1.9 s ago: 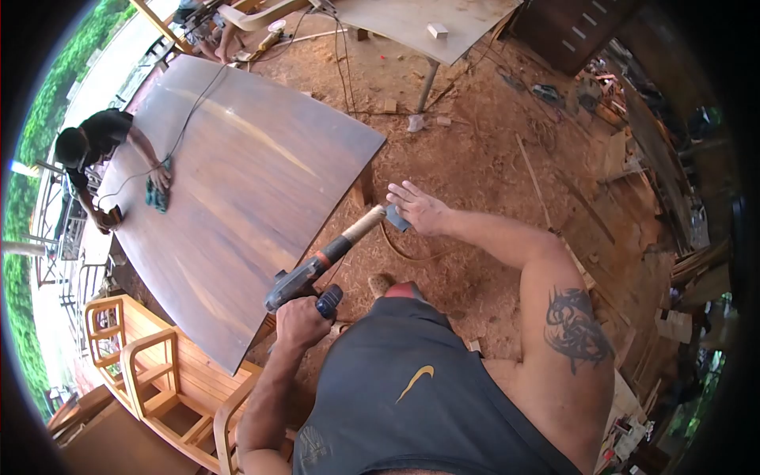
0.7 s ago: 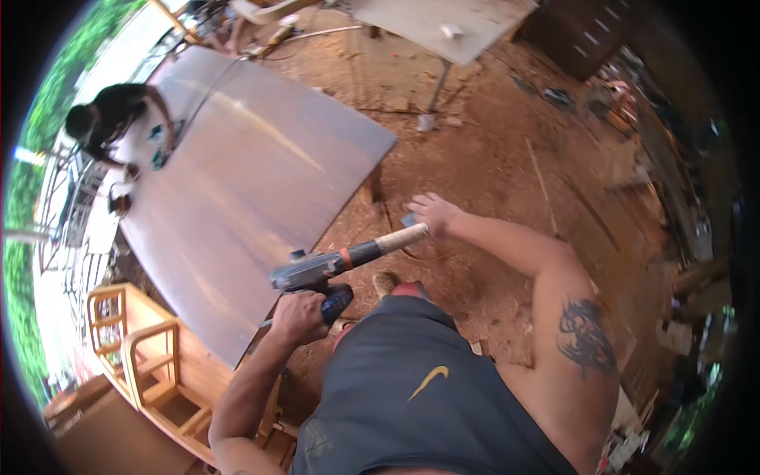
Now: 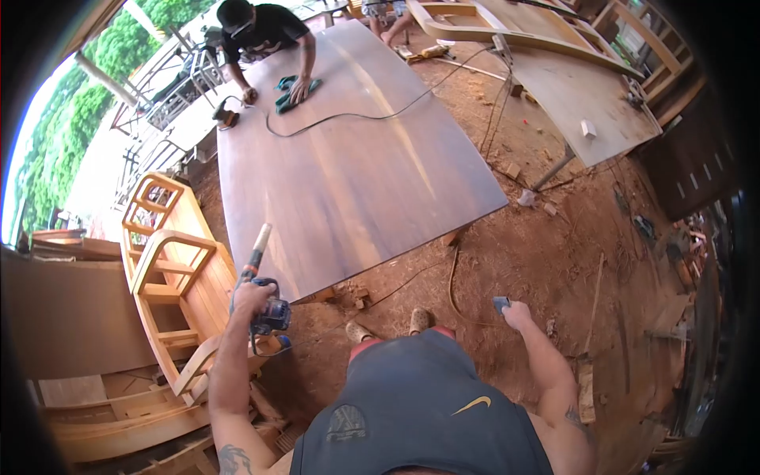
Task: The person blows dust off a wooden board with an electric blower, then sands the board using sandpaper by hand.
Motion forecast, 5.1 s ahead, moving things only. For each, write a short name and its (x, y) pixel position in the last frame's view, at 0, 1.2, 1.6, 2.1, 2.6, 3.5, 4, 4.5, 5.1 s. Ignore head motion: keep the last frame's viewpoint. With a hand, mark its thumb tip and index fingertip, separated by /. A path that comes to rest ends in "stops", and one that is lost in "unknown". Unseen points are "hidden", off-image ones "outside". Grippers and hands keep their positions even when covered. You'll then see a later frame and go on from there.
blue electric blower: (261, 303) (348, 287) (279, 312) (251, 355) (250, 303) (450, 221) (526, 176) (593, 103) (580, 76)
dark gray sandpaper: (501, 304) (507, 314) (508, 328) (477, 290) (445, 278) (500, 231) (567, 181) (633, 109) hidden
left hand: (273, 287)/(266, 297) (365, 289)/(348, 294) (286, 296)/(285, 310) (241, 341)/(244, 345) (241, 299)/(247, 303) (482, 218)/(484, 223) (516, 184)/(517, 176) (370, 226)/(374, 224) (430, 212)/(429, 218)
right hand: (503, 308)/(505, 308) (507, 317)/(508, 319) (508, 330)/(508, 332) (476, 291)/(476, 294) (450, 276)/(438, 287) (495, 240)/(484, 232) (562, 183)/(541, 187) (629, 107)/(612, 104) (599, 75)/(594, 71)

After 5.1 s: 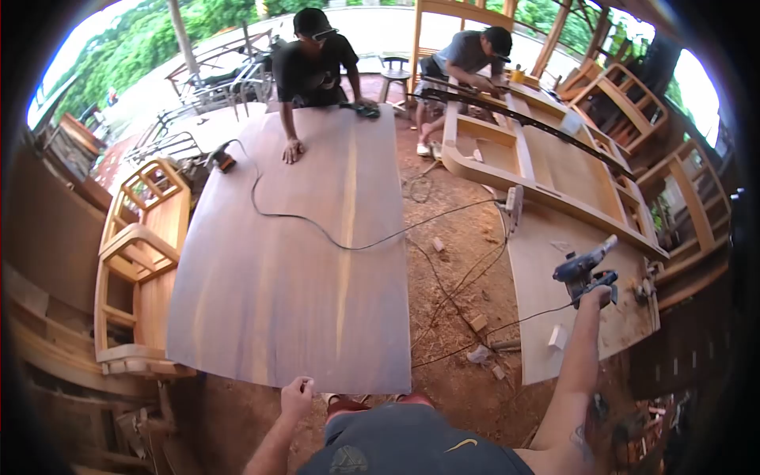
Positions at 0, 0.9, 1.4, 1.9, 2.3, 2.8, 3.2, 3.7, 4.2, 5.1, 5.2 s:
dark gray sandpaper: hidden hidden hidden (613, 288) (613, 290) (313, 371) (284, 370) (312, 369) (301, 371) (232, 338) (232, 338)
left hand: (309, 381)/(309, 383) (301, 436)/(298, 437) (308, 430)/(304, 433) (309, 429)/(306, 431) (284, 407)/(286, 409) (267, 364)/(266, 356) (272, 362)/(274, 360) (296, 365)/(299, 366) (278, 353)/(281, 357) (221, 324)/(225, 329) (220, 323)/(225, 328)
right hand: (606, 283)/(603, 275) (600, 282)/(593, 279) (609, 282)/(599, 284) (610, 279)/(600, 287) (599, 290)/(601, 293) (317, 374)/(319, 373) (288, 369)/(293, 361) (327, 372)/(330, 366) (313, 377)/(314, 375) (240, 346)/(244, 346) (241, 345)/(244, 345)

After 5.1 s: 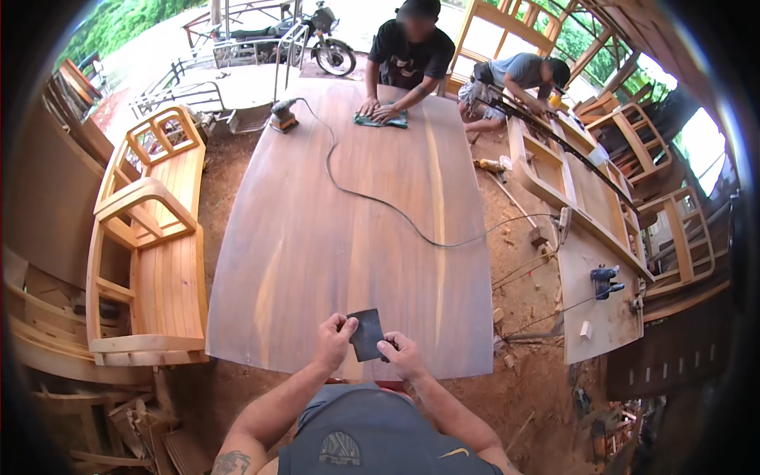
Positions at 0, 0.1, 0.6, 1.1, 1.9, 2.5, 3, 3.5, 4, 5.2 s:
dark gray sandpaper: (366, 335) (368, 334) (366, 338) (361, 343) (340, 356) (352, 349) (442, 369) (445, 364) (478, 376) (465, 379)
left hand: (355, 319)/(354, 325) (356, 318)/(356, 324) (356, 338)/(354, 346) (345, 337)/(346, 343) (337, 341)/(339, 347) (330, 343)/(337, 350) (287, 431)/(283, 433) (270, 378)/(272, 378) (296, 331)/(291, 322) (324, 282)/(303, 272)
right hand: (380, 343)/(378, 342) (381, 342)/(379, 341) (379, 349)/(378, 347) (373, 352)/(372, 348) (340, 378)/(342, 340) (357, 359)/(350, 335) (438, 374)/(441, 359) (442, 367)/(446, 353) (476, 380)/(481, 371) (456, 383)/(477, 368)

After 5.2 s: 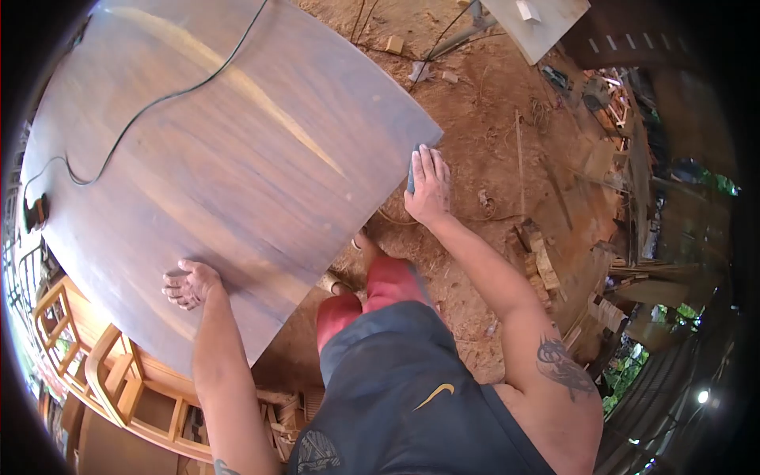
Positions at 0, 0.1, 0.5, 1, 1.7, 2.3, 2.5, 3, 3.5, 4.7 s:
dark gray sandpaper: (414, 176) (413, 178) (411, 178) hidden hidden hidden (352, 235) (348, 241) (369, 211) (339, 245)
right hand: (410, 188)/(418, 152) (410, 186)/(418, 152) (410, 186)/(412, 157) (408, 191)/(404, 164) (428, 169)/(428, 136) (415, 182)/(413, 150) (367, 246)/(357, 222) (359, 255)/(351, 229) (372, 233)/(367, 206) (353, 262)/(336, 241)

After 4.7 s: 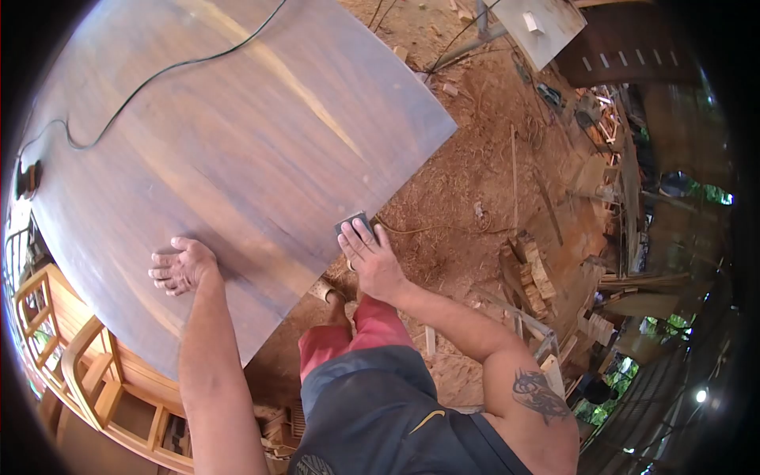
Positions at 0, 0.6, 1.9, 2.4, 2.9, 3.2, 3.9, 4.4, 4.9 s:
dark gray sandpaper: (354, 228) (372, 208) hidden hidden hidden (318, 210) (397, 102) (373, 111) (337, 138)
right hand: (368, 248)/(351, 224) (384, 227)/(370, 204) (434, 136)/(433, 106) (411, 126)/(420, 106) (400, 125)/(416, 103) (315, 235)/(319, 193) (367, 130)/(385, 101) (351, 138)/(367, 108) (325, 173)/(331, 132)

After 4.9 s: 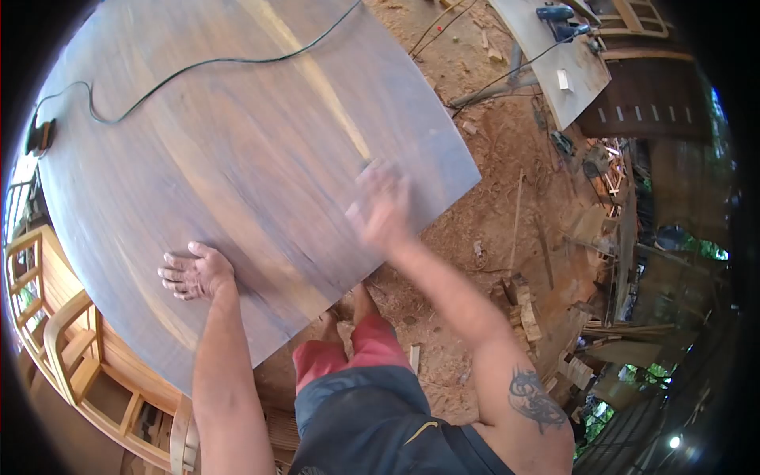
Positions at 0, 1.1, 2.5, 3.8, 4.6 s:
dark gray sandpaper: (375, 176) (386, 146) (318, 168) (405, 61) (467, 160)
right hand: (358, 208)/(370, 168) (363, 178)/(377, 141) (307, 201)/(321, 161) (399, 81)/(397, 53) (467, 183)/(459, 153)

